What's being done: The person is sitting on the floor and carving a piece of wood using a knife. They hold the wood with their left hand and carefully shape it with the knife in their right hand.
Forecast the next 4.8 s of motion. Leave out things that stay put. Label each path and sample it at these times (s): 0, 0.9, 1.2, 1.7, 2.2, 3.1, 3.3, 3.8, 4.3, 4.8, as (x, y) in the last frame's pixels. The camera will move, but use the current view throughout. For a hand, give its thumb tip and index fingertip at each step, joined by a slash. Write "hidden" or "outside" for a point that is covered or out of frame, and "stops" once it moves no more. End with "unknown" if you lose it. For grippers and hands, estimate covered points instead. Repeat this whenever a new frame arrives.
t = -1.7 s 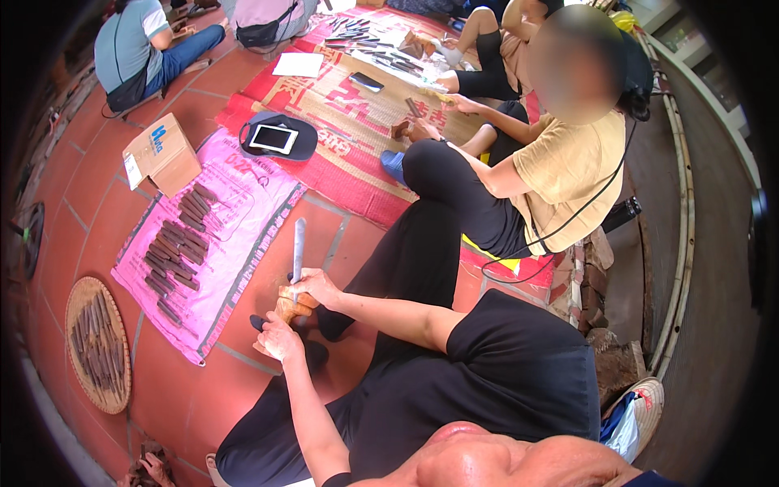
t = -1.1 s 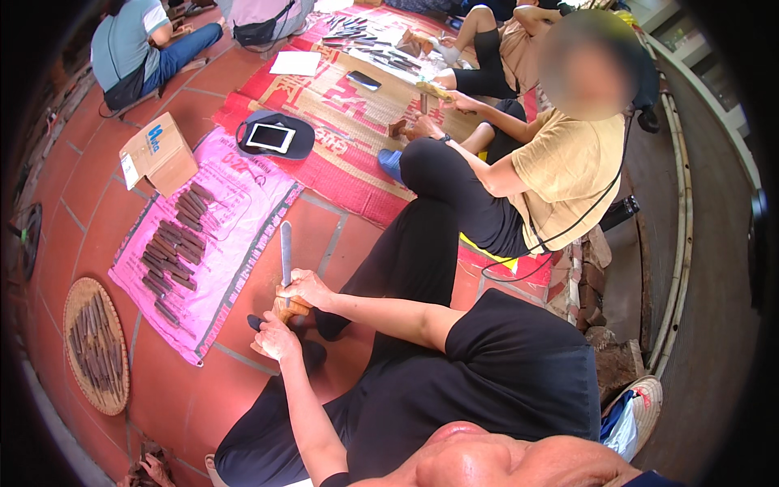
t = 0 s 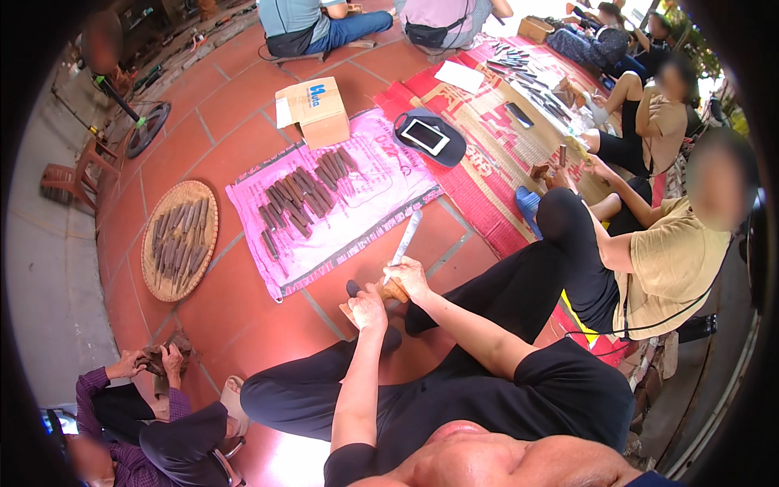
flat steel carving knife: (404, 241) (405, 234) (405, 234) (402, 236) (403, 240) (403, 237) (401, 238) (413, 236) (420, 232) (421, 259)
right hand: (387, 269)/(390, 265) (389, 261)/(393, 260) (389, 261)/(395, 259) (388, 264)/(393, 262) (390, 269)/(393, 265) (388, 264)/(394, 262) (389, 266)/(393, 264) (397, 263)/(401, 261) (401, 262)/(405, 262) (397, 283)/(401, 282)

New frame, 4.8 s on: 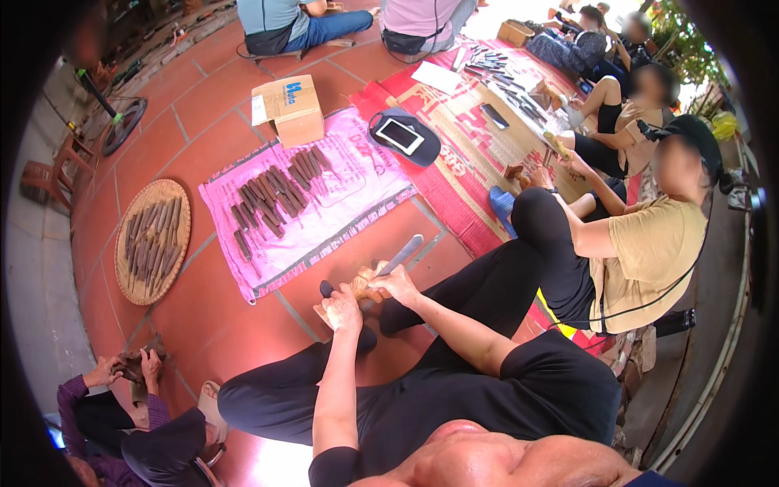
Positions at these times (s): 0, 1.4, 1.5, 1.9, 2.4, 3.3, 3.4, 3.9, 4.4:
flat steel carving knife: (397, 258) (397, 254) (403, 249) (408, 248) (405, 237) (338, 255) (335, 258) (341, 258) (329, 260)
left hand: (348, 302)/(343, 293) (349, 302)/(344, 293) (348, 302)/(343, 292) (355, 288)/(349, 285) (350, 276)/(346, 272) (340, 265)/(342, 266) (338, 268)/(338, 270) (342, 267)/(343, 268) (331, 268)/(332, 268)
right hand: (372, 282)/(376, 281) (379, 285)/(380, 280) (381, 280)/(383, 276) (383, 274)/(386, 272) (380, 261)/(379, 257) (361, 257)/(365, 240) (358, 235)/(358, 202) (432, 269)/(412, 196) (430, 290)/(405, 243)

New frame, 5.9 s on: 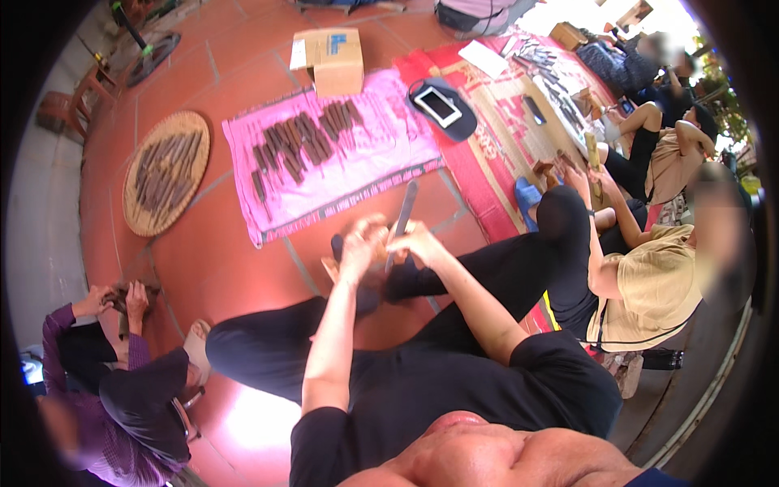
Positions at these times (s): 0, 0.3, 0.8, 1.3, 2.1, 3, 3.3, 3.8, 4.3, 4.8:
flat steel carving knife: (402, 222) (430, 210) (420, 213) (408, 210) (411, 207) (403, 204) (399, 205) (409, 211) stops
left hand: (384, 232)/(381, 221) (349, 252)/(333, 233) (351, 259)/(348, 252) (351, 258)/(347, 252) stops
right hand: (391, 248)/(391, 241) (409, 225)/(410, 221) (400, 228)/(403, 226) (392, 223)/(394, 221) (392, 220)/(395, 218) (389, 223)/(391, 221) (385, 231)/(386, 227) (384, 235)/(388, 235) (387, 228)/(386, 228) (388, 230)/(387, 227)

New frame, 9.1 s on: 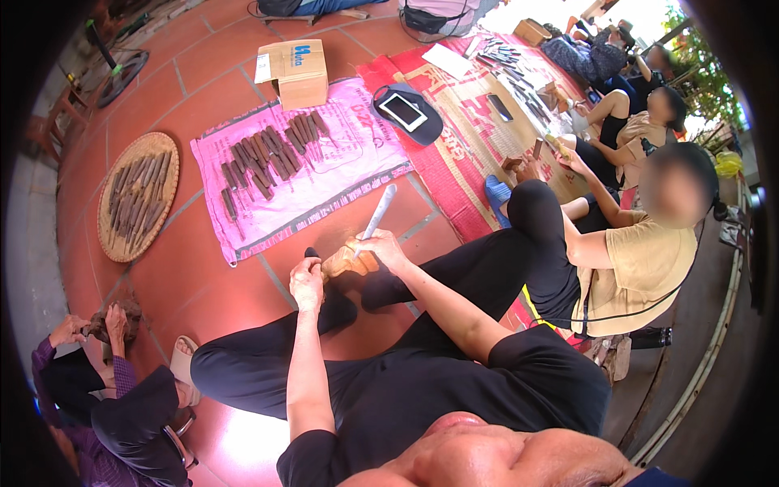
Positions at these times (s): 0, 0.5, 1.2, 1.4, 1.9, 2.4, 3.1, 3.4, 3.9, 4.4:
flat steel carving knife: (377, 217) (387, 214) (381, 219) (385, 218) (377, 225) (383, 225) (376, 231) (378, 231) (385, 223) (396, 218)
right hand: (361, 241)/(359, 238) (367, 239)/(366, 238) (366, 244)/(365, 240) (367, 245)/(366, 242) (366, 249)/(365, 245) (369, 250)/(368, 246) (369, 255)/(367, 252) (369, 256)/(369, 255) (368, 250)/(368, 248) (373, 241)/(373, 242)

